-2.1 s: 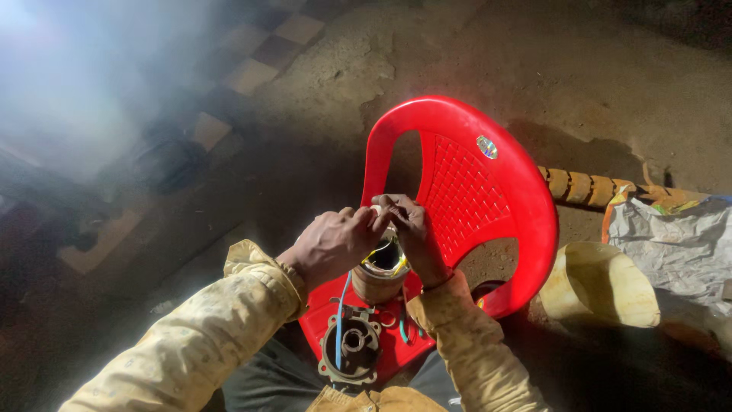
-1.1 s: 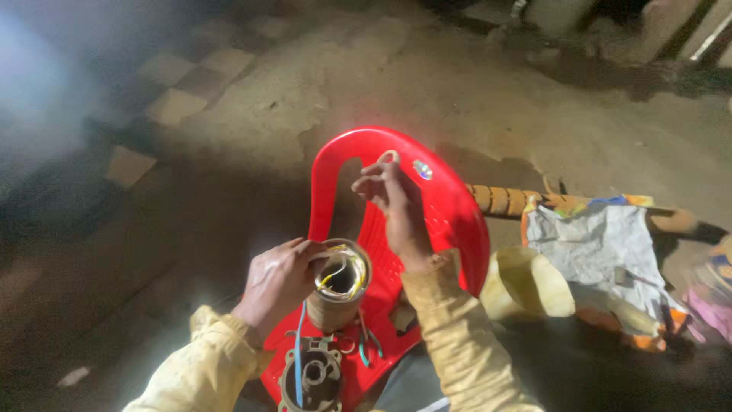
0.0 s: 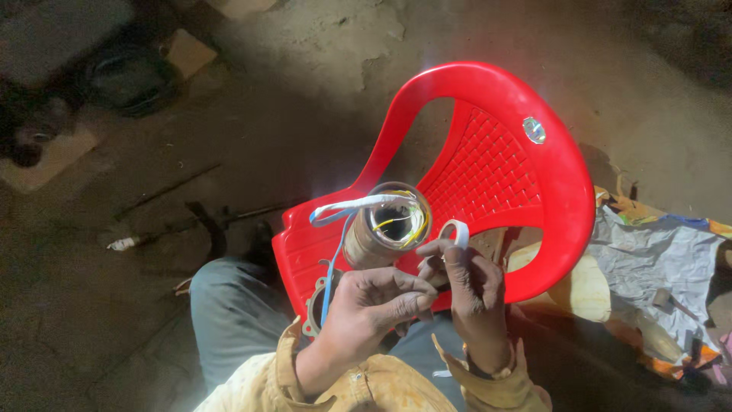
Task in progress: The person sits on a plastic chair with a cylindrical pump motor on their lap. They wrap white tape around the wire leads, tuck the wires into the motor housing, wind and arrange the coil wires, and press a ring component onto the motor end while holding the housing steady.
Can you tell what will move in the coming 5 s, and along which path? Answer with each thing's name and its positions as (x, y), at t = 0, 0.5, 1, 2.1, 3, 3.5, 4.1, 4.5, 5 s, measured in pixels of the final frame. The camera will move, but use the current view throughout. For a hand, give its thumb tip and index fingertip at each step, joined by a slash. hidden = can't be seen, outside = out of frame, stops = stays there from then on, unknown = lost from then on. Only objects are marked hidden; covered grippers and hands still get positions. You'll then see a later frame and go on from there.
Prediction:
blue cable with white-taped end: (352, 204) (355, 204) (358, 202) (354, 205) (375, 161) (375, 194) (385, 194) (388, 206) (392, 197)
left hand: (421, 300)/(428, 294) (338, 284)/(347, 309) (350, 291)/(344, 285) (365, 250)/(372, 231) (332, 153)/(342, 165) (361, 203)/(377, 184) (373, 202)/(389, 188) (377, 218)/(402, 200) (373, 210)/(401, 191)

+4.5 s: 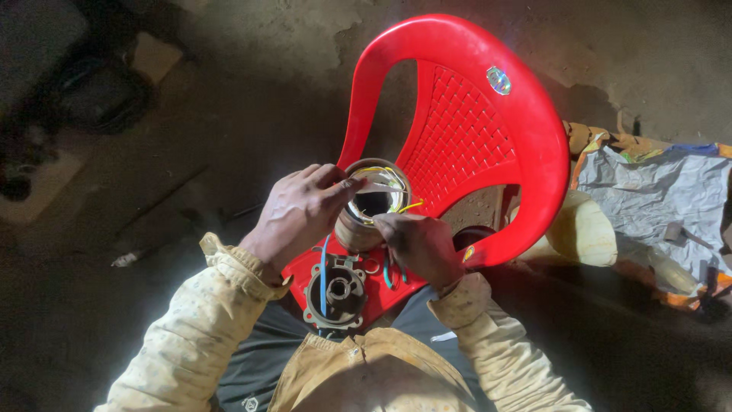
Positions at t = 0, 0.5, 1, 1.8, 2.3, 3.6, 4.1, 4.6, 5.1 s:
blue cable with white-taped end: (357, 185) (362, 176) (345, 159) (348, 161) (331, 167) (362, 162) (349, 176) (354, 171) (359, 173)
left hand: (342, 201)/(363, 179) (337, 193)/(361, 169) (316, 170)/(340, 151) (335, 170)/(343, 150) (333, 216)/(334, 204) (357, 172)/(376, 152) (343, 191)/(362, 169) (344, 199)/(363, 174) (356, 194)/(371, 172)
right hand: (387, 227)/(380, 220) (388, 200)/(397, 174) (392, 186)/(395, 172) (398, 196)/(405, 179) (406, 185)/(409, 181) (411, 188)/(412, 175) (396, 176)/(385, 164) (389, 177)/(384, 163) (393, 175)/(393, 162)

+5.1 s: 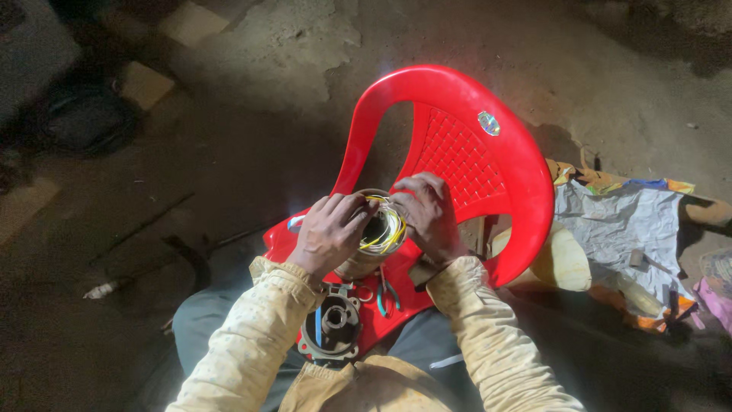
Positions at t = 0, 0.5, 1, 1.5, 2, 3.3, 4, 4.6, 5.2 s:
blue cable with white-taped end: (360, 204) (312, 200) (312, 193) (308, 200) (303, 210) (350, 186) (351, 184) (346, 204) (347, 189)
cylindrical pump motor with coil wires: (371, 236) (369, 237) (369, 234) (368, 236) (369, 236) (367, 235) (363, 237) (366, 251) (375, 238)
left hand: (359, 224)/(375, 204) (368, 207)/(385, 189) (362, 198)/(372, 189) (369, 195)/(371, 191) (362, 206)/(379, 191) (337, 193)/(337, 180) (326, 194)/(322, 194) (341, 189)/(343, 191) (339, 157)/(342, 187)
right hand: (393, 207)/(393, 194) (409, 222)/(403, 209) (405, 221)/(409, 212) (392, 225)/(401, 190) (376, 243)/(378, 249) (380, 193)/(372, 178) (376, 189)/(376, 183) (363, 208)/(368, 199) (365, 196)/(368, 179)

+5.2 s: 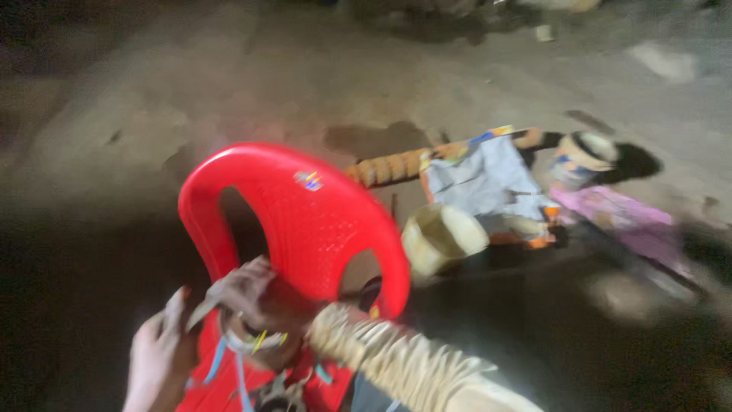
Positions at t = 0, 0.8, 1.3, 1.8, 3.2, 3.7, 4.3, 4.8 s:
blue cable with white-taped end: (204, 309) (204, 305) (190, 298) (183, 293) (224, 276) (242, 273) (243, 289) (256, 287)
cylindrical pump motor with coil wires: (261, 338) (243, 341) (235, 346) (241, 348) (253, 333) (253, 333) (254, 336) (263, 330)
left hand: (179, 280)/(202, 304) (174, 296)/(205, 316) (183, 326)/(189, 330) (183, 311)/(200, 322) (208, 271)/(208, 266) (225, 265)/(225, 261) (229, 294)/(227, 289) (240, 302)/(241, 296)
right hand: (225, 307)/(218, 290) (223, 301)/(225, 295) (214, 301)/(204, 283) (203, 296)/(198, 285) (296, 280)/(288, 280) (297, 290)/(307, 301) (266, 287)/(265, 282) (291, 283)/(290, 281)

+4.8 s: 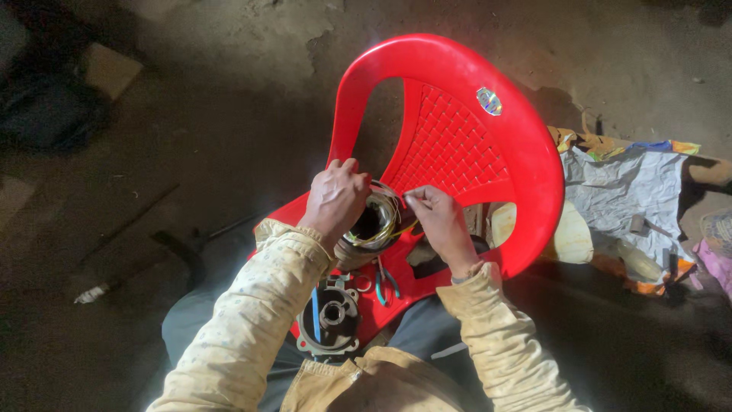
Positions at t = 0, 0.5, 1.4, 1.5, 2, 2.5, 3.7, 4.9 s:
blue cable with white-taped end: (377, 187) (377, 184) (383, 184) (385, 184) (379, 186) (374, 187) (375, 187) (342, 196)
left hand: (359, 193)/(361, 188) (363, 188)/(362, 183) (362, 189)/(372, 170) (363, 187)/(377, 171) (359, 189)/(370, 181) (366, 186)/(361, 188) (367, 185)/(362, 188) (387, 257)/(385, 242)
right hand: (409, 199)/(407, 196) (426, 224)/(421, 206) (401, 220)/(404, 210) (403, 219)/(403, 211) (411, 218)/(406, 206) (415, 220)/(413, 210) (406, 226)/(416, 239) (402, 248)/(382, 228)

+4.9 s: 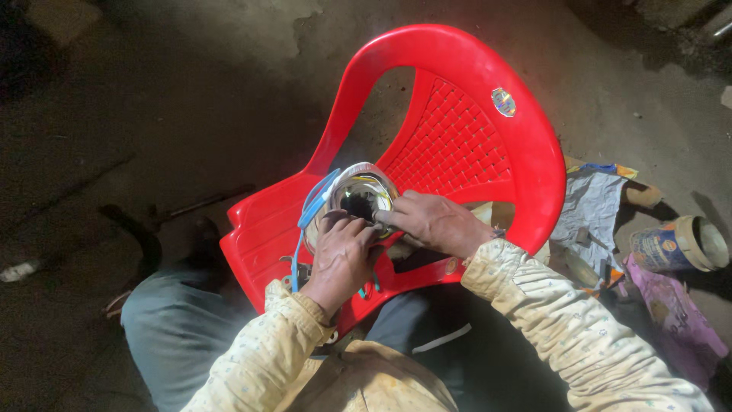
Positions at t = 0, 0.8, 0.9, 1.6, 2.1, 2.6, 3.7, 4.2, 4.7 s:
blue cable with white-taped end: (349, 174) (349, 174) (349, 174) (349, 174) (320, 194) (381, 179) (389, 185) stops
cylindrical pump motor with coil wires: (352, 209) (358, 211) (357, 210) (357, 209) (368, 219) stops
left hand: (381, 247)/(380, 231) (375, 248)/(378, 240) (375, 248)/(379, 239) (379, 248)/(376, 242) (380, 196)/(373, 191) (373, 185)/(366, 178) (376, 183)/(371, 183) stops
right hand: (398, 238)/(381, 216) (415, 195)/(409, 185) (416, 196)/(413, 191) (393, 200)/(400, 203) (409, 208)/(404, 194) (405, 224)/(406, 212) (409, 228)/(412, 219) (392, 233)/(409, 208) (390, 246)/(385, 241)

